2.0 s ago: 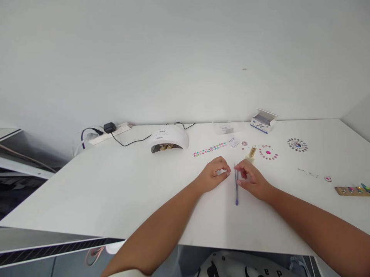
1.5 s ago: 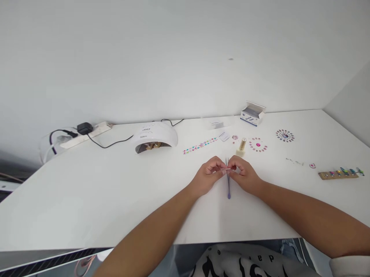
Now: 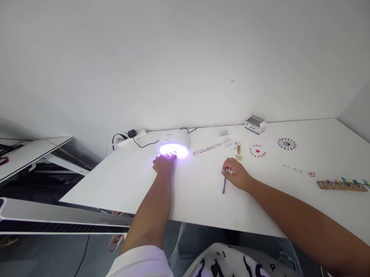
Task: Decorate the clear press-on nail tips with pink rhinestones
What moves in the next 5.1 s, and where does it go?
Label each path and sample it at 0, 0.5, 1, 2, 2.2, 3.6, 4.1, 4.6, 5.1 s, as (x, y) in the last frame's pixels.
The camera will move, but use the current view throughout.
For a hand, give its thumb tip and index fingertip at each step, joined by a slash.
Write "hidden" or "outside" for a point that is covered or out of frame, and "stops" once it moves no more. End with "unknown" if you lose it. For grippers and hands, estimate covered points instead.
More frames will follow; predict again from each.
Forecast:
small white alcohol wipe: (228, 171) (230, 169) (229, 169) (228, 182) (230, 180) (228, 169) (224, 170) (196, 172) (205, 179)
wooden stand with clear nail tips: hidden (178, 175) (205, 173) (210, 172) (210, 172) (210, 185) stops
wooden stand with pinkish clear nail tips: hidden (174, 172) (202, 168) (207, 165) stops
right hand: (224, 172)/(225, 173) (226, 170)/(228, 172) (226, 169)/(228, 171) (229, 185)/(226, 187) (229, 184)/(228, 186) (225, 171)/(227, 172) (221, 172)/(226, 170) (224, 174)/(221, 174) (225, 180)/(216, 179)

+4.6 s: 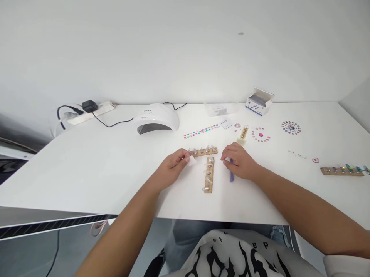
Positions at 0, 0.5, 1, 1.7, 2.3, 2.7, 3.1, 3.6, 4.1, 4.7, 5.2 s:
small white alcohol wipe: (191, 160) (202, 169) (204, 170) (204, 169) (203, 170) (202, 167) (206, 158) (214, 162) stops
wooden stand with clear nail tips: (209, 175) (209, 175) (211, 175) (212, 174) (216, 175) (216, 175) (219, 179) (218, 182) stops
left hand: (189, 156)/(188, 162) (198, 168)/(197, 173) (198, 169)/(196, 175) (199, 170)/(197, 174) (199, 170)/(197, 176) (198, 167)/(198, 171) (201, 157)/(201, 160) (211, 160)/(214, 163) (211, 164)/(216, 165) (211, 164)/(215, 165) (209, 162)/(212, 164)
right hand: (225, 162)/(222, 162) (226, 168)/(215, 167) (225, 169)/(215, 167) (225, 169)/(214, 166) (226, 168)/(213, 165) (227, 168)/(214, 164) (226, 169)/(217, 168) (227, 170)/(215, 170) (226, 174)/(214, 171) stops

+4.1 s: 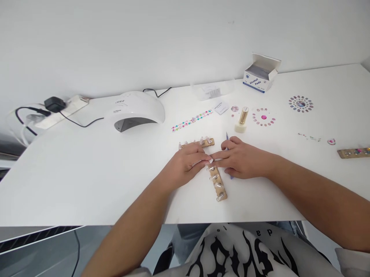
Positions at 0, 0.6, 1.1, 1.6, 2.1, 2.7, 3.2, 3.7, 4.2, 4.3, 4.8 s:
small white alcohol wipe: (211, 160) (211, 160) (208, 158) (212, 160) (208, 159) (209, 158) (205, 159) (213, 168) (212, 168) stops
left hand: (206, 160)/(212, 161) (205, 161)/(211, 161) (203, 159)/(207, 160) (207, 161)/(212, 162) (202, 159)/(206, 160) (203, 159)/(207, 160) (199, 160)/(206, 160) (208, 169)/(212, 169) (209, 170)/(211, 170) (208, 170)/(210, 172) (205, 171)/(208, 172)
right hand: (225, 169)/(212, 167) (225, 170)/(211, 167) (225, 170)/(212, 167) (224, 170)/(211, 167) (224, 170)/(212, 166) (224, 170)/(212, 166) (228, 167)/(212, 166) (228, 177)/(215, 174) (226, 183)/(214, 175) stops

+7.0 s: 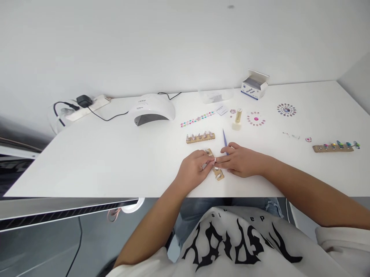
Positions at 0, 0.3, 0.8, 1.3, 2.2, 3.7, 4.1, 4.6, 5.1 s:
small white alcohol wipe: (215, 160) (215, 160) (210, 162) (215, 160) (209, 163) (215, 167) (219, 167) (214, 167) (213, 174)
left hand: (212, 161)/(215, 161) (212, 161)/(214, 162) (207, 163)/(208, 165) (212, 161)/(213, 162) (206, 165)/(208, 166) (211, 168)/(214, 168) (216, 169)/(218, 169) (210, 168)/(212, 168) (209, 176)/(213, 175)
right hand: (227, 169)/(214, 167) (227, 173)/(214, 166) (226, 173)/(213, 165) (226, 173)/(214, 167) (232, 169)/(217, 166) (232, 182)/(217, 173) (232, 181)/(217, 173) (232, 181)/(216, 173) (237, 173)/(223, 171)

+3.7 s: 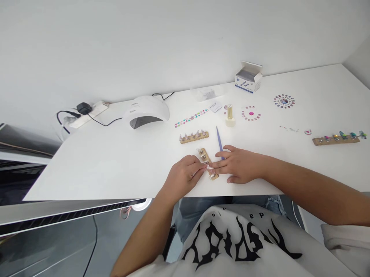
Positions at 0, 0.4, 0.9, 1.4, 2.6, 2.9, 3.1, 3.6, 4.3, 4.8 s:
small white alcohol wipe: (208, 166) (212, 166) (206, 166) (205, 174) (208, 176) (210, 175) (209, 177) (209, 177) (204, 178) (186, 159)
left hand: (204, 168)/(207, 168) (208, 168)/(211, 168) (202, 168)/(205, 168) (200, 176)/(205, 175) (205, 177)/(209, 175) (207, 178)/(210, 176) (205, 179)/(209, 177) (204, 181)/(207, 178) (199, 181)/(202, 179) (181, 162)/(184, 161)
right hand: (227, 181)/(211, 172) (227, 180)/(212, 172) (227, 180)/(210, 172) (231, 172)/(217, 170) (224, 197)/(210, 181) (223, 197)/(210, 180) (223, 197)/(209, 180) (223, 196)/(209, 179) (223, 194)/(209, 179) (233, 178)/(219, 174)

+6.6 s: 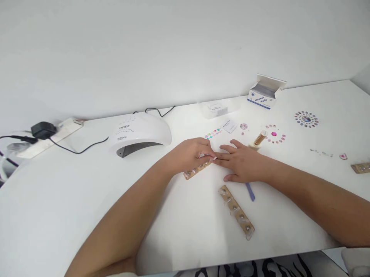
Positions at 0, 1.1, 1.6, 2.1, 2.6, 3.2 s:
small white alcohol wipe: (215, 158) (207, 150) (196, 152) (197, 172) (195, 169) (200, 171)
wooden stand with pinkish clear nail tips: (198, 167) (199, 166) (200, 166) (205, 175) (206, 172) (209, 172)
left hand: (213, 156)/(215, 162) (206, 148)/(207, 152) (195, 152)/(193, 153) (198, 171)/(195, 172) (195, 167)/(194, 168) (200, 168)/(198, 169)
right hand: (223, 179)/(211, 160) (223, 179)/(210, 159) (231, 177)/(218, 163) (230, 178)/(217, 168) stops

